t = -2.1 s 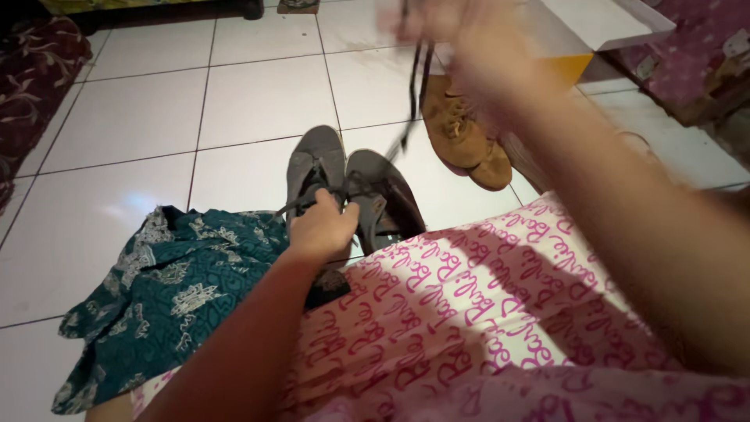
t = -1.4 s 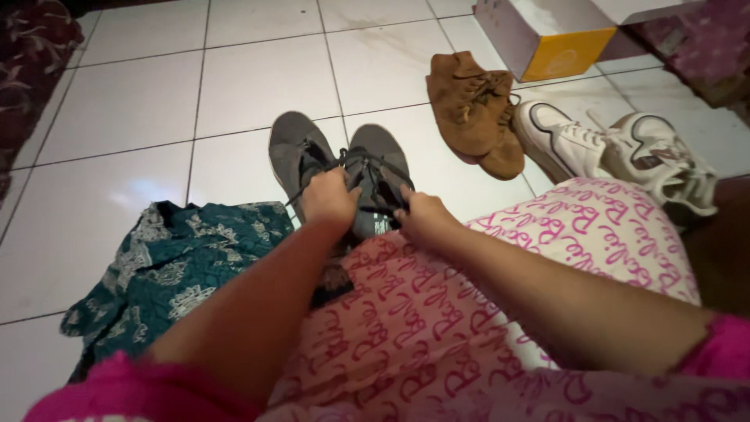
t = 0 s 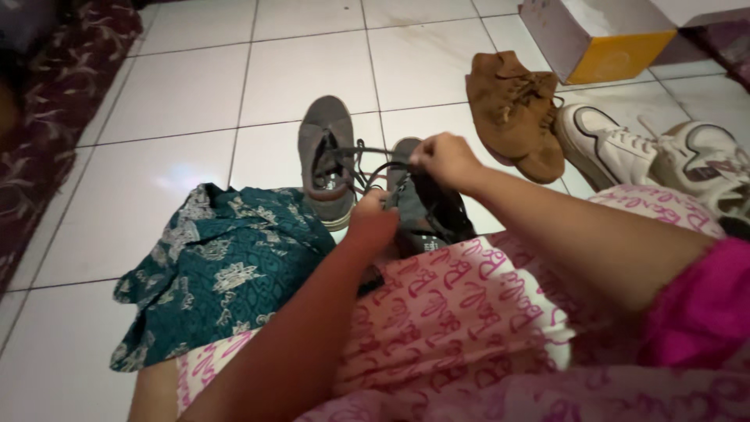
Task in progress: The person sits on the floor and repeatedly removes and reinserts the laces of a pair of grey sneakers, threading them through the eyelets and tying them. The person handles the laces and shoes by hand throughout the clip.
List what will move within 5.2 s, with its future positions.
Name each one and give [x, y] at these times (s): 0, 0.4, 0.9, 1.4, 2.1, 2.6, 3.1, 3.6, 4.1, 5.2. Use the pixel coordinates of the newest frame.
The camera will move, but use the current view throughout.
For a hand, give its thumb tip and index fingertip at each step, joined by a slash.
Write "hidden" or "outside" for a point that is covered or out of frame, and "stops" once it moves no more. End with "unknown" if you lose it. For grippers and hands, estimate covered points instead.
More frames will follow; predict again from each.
grey sneaker: [424, 199] [432, 205] [432, 205] [432, 205] [432, 205] [432, 205] [432, 205] [432, 191] [432, 191] [433, 184]
black shoelace: [396, 164] [519, 159] [534, 170] [479, 89] [446, 190] [467, 148] [460, 178] [465, 184] [482, 186] [532, 198]
left hand: [395, 209]/[391, 199] [491, 111]/[472, 90] [504, 106]/[491, 133] [296, 85]/[299, 112] [384, 105]/[392, 108] [428, 141]/[428, 150] [426, 190]/[420, 193] [438, 171]/[438, 183] [430, 169]/[421, 197] [453, 180]/[449, 180]
right hand: [414, 158]/[418, 159] [499, 79]/[491, 79] [504, 97]/[496, 109] [674, 64]/[665, 82] [576, 125]/[591, 96] [487, 152]/[480, 157] [443, 192]/[455, 174] [461, 188]/[450, 188] [460, 187]/[460, 193] [461, 184]/[462, 182]

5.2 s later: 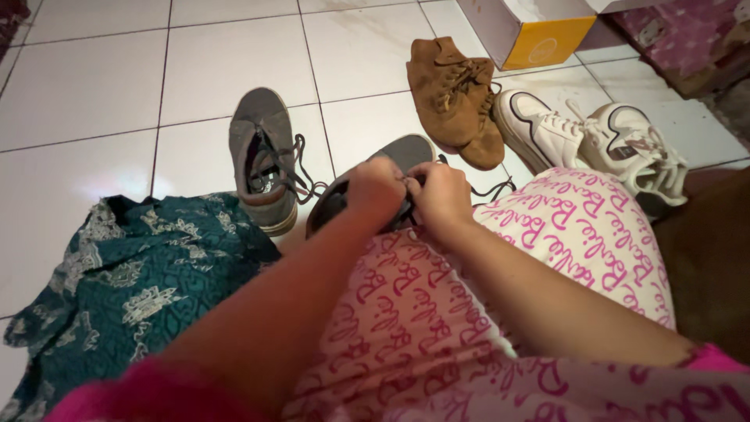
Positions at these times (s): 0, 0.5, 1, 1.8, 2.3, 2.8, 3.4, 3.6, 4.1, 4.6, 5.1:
grey sneaker: [370, 188] [379, 193] [355, 197] [364, 189] [372, 187] [376, 186] [376, 188] [379, 184] [381, 183] [382, 201] [378, 206]
black shoelace: [478, 191] [383, 167] [434, 173] [462, 173] [462, 174] [464, 175] [463, 176] [462, 175] [416, 171] [461, 175] [461, 179]
left hand: [402, 176]/[398, 175] [341, 183]/[333, 188] [371, 191]/[350, 177] [359, 175]/[361, 171] [365, 176]/[380, 170] [365, 177]/[381, 173] [362, 180]/[378, 174] [361, 179]/[378, 172] [358, 180]/[376, 163] [377, 187]/[377, 183] [388, 193]/[376, 182]
right hand: [408, 180]/[409, 178] [398, 170]/[398, 163] [372, 192]/[373, 180] [385, 163]/[385, 161] [392, 165]/[395, 166] [398, 170]/[402, 168] [397, 171]/[400, 167] [396, 168]/[401, 167] [400, 178]/[412, 167] [397, 185]/[396, 185] [398, 188]/[394, 189]

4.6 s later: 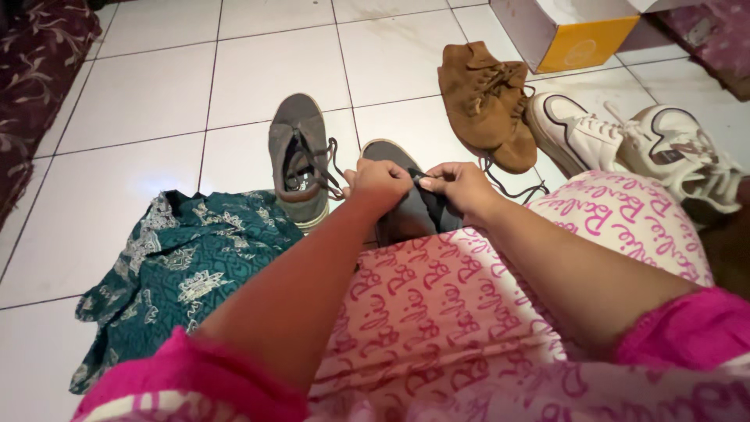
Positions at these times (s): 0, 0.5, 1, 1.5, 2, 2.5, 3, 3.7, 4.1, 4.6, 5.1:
grey sneaker: [408, 196] [403, 200] [401, 204] [397, 204] [393, 207] [399, 198] stops
black shoelace: [486, 173] [486, 177] [489, 176] [486, 175] [480, 176] [406, 178] [395, 151] [384, 181] stops
left hand: [403, 183]/[403, 180] [413, 189]/[402, 179] [401, 190]/[391, 189] [396, 192]/[391, 187] [387, 188]/[386, 183] [351, 157]/[343, 155] [381, 140]/[368, 137] [372, 190]/[372, 190] stops
right hand: [422, 182]/[421, 182] [423, 185]/[419, 186] [417, 191]/[419, 189] [416, 203]/[425, 192] [420, 203]/[428, 194] [429, 199]/[440, 185] [396, 146]/[394, 144] [392, 178]/[392, 174] [390, 181]/[390, 177] [395, 182]/[394, 177] [393, 179]/[392, 169]

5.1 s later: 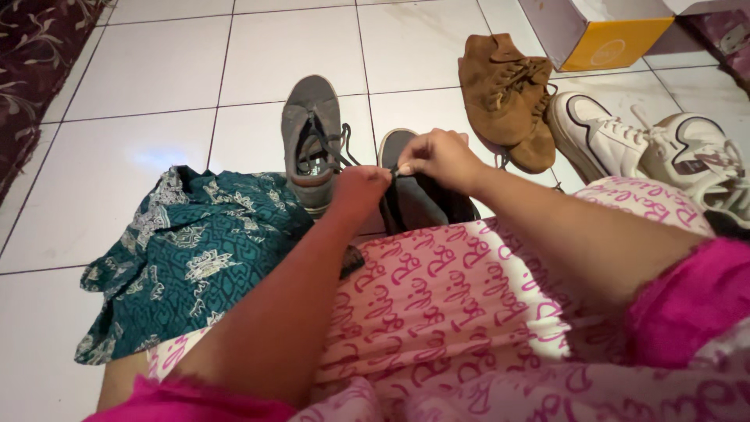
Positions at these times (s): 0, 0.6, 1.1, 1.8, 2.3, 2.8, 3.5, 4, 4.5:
black shoelace: [395, 171] [415, 172] [471, 163] [472, 164] [469, 164] [481, 166] [479, 165] [447, 167] [424, 179]
left hand: [389, 177]/[386, 175] [386, 177]/[384, 182] [386, 177]/[390, 180] [385, 180]/[393, 176] [390, 178]/[385, 171] [389, 179]/[388, 178] [391, 173]/[393, 170] [396, 178]/[406, 161] [405, 182]/[402, 178]
right hand: [408, 168]/[408, 157] [432, 187]/[430, 179] [392, 170]/[399, 184] [394, 207]/[405, 210] [408, 209]/[413, 209] [396, 182]/[410, 192] [405, 216]/[410, 222] [341, 285]/[360, 288] [431, 196]/[449, 201]

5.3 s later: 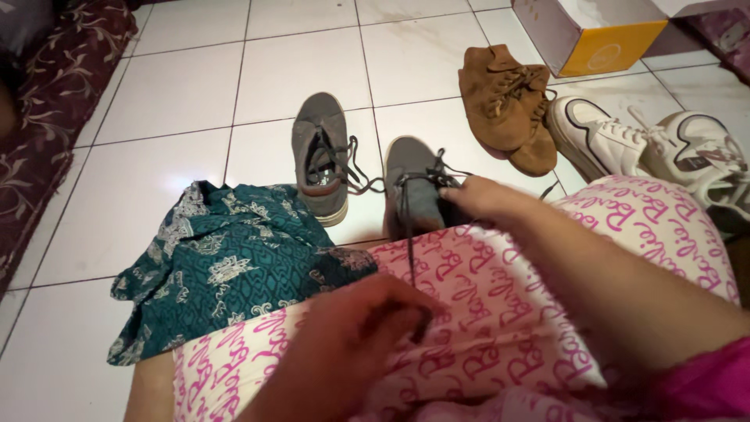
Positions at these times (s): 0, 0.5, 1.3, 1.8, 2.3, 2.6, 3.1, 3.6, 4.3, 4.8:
grey sneaker: [417, 188] [421, 189] [421, 189] [419, 184] [423, 183] [431, 185] [429, 178] [429, 178] [432, 177] [427, 184]
black shoelace: [409, 223] [370, 164] [433, 241] [422, 273] [422, 273] [441, 247] [436, 159] [462, 152] [513, 122] [484, 121]
left hand: [409, 315]/[426, 307] [325, 106]/[333, 96] [436, 229]/[440, 223] [418, 188]/[410, 184] [446, 211]/[429, 212] [475, 240]/[449, 243] [413, 152]/[420, 173] [417, 182]/[389, 193] [425, 174]/[412, 170] [415, 171]/[407, 180]
right hand: [446, 193]/[461, 212] [503, 197]/[517, 204] [496, 213]/[487, 217] [435, 206]/[454, 192] [452, 185]/[472, 189] [458, 190]/[475, 196] [462, 158]/[469, 178] [555, 142]/[522, 169] [616, 77]/[585, 112] [570, 62]/[547, 87]

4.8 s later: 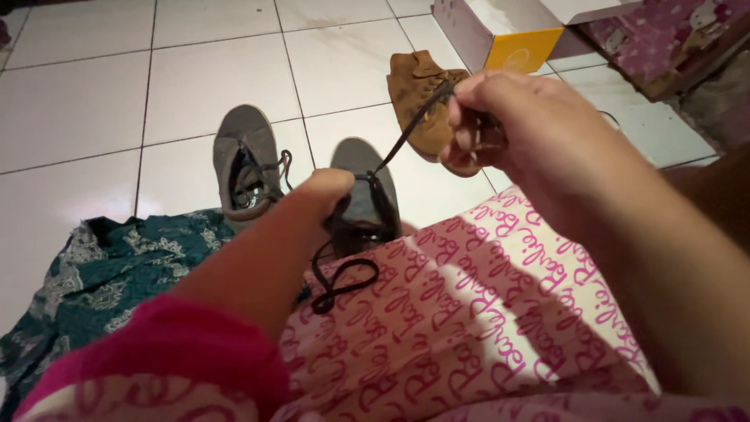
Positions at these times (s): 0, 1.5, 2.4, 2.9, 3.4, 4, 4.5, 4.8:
grey sneaker: [364, 197] [358, 202] [345, 181] [339, 182] [352, 203] stops
black shoelace: [396, 148] [407, 235] [360, 194] [382, 187] [390, 174] [387, 230] [386, 325] [407, 305]
left hand: [350, 186]/[343, 194] [357, 226]/[333, 221] [356, 217]/[318, 195] [313, 203]/[296, 193] [353, 233]/[352, 253] [343, 336]/[386, 331] outside/[454, 419] outside
right hand: [470, 87]/[453, 111] [443, 189]/[456, 186] [383, 211]/[389, 215] [420, 199]/[423, 220] [464, 165]/[441, 194] [527, 272]/[483, 256] outside/[446, 414] [551, 410]/[502, 419]

